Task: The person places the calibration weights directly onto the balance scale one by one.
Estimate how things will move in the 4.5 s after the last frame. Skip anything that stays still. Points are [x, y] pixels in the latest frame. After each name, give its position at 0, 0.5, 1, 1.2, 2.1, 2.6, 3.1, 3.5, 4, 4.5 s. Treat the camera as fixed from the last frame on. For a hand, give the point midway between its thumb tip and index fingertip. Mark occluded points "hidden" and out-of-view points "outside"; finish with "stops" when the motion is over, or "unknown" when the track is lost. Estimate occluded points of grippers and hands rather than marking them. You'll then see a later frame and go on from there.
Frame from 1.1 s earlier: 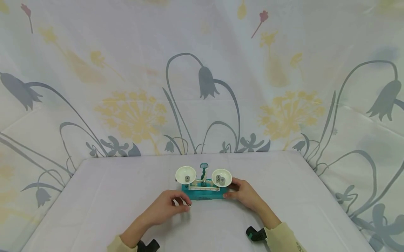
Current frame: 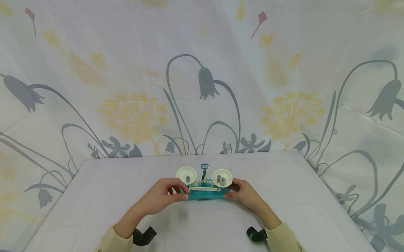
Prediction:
small metal calibration weight: [188, 194] [183, 186] [182, 178] [182, 176] [185, 172] stops
left hand: [190, 194] [185, 185] [184, 177] [184, 176] [187, 171] stops

